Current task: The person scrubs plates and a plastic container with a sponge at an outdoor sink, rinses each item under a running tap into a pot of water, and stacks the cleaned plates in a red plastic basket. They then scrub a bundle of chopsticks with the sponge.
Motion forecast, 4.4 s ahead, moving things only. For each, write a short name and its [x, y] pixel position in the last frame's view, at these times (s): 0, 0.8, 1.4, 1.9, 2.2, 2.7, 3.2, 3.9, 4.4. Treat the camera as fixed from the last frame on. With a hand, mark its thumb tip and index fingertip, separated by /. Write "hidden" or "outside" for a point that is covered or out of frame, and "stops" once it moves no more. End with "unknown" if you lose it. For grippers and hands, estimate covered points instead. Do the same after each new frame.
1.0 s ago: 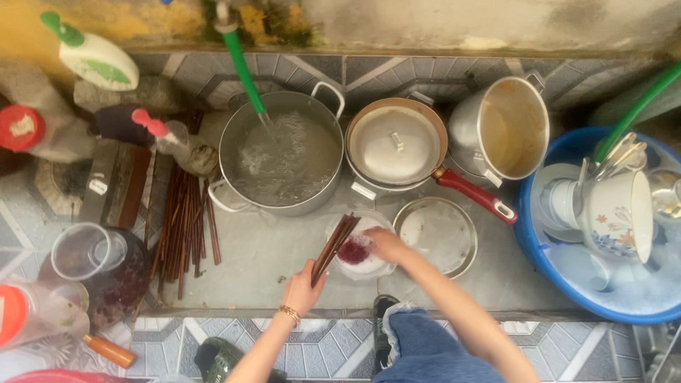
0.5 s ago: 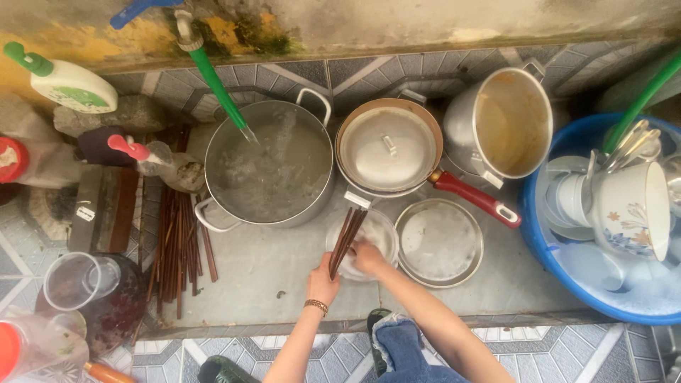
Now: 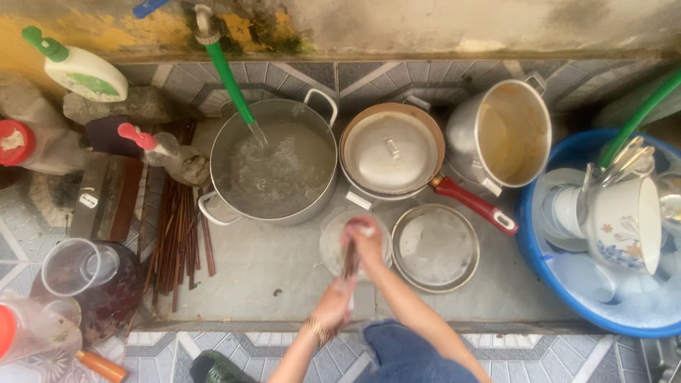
bundle of brown chopsticks: [349, 271] [383, 249] [354, 206] [343, 241] [358, 261] [347, 269] [348, 271] [339, 250] [332, 259]
dark red scrubbing sponge: [359, 230] [392, 253] [387, 179] [386, 230] [387, 204] [396, 193] [379, 191] [374, 237] [377, 229]
left hand: [354, 283]/[355, 284] [387, 257]/[387, 268] [359, 206]/[364, 228] [352, 248]/[355, 253] [363, 273]/[364, 278] [354, 272]/[350, 284] [356, 273]/[357, 285] [348, 257]/[349, 253] [344, 265]/[343, 269]
right hand: [346, 230]/[349, 221] [406, 244]/[398, 233] [379, 167]/[384, 180] [396, 209]/[390, 206] [390, 186]/[393, 179] [398, 187]/[401, 178] [375, 181]/[383, 172] [379, 225]/[377, 220] [383, 223]/[380, 211]

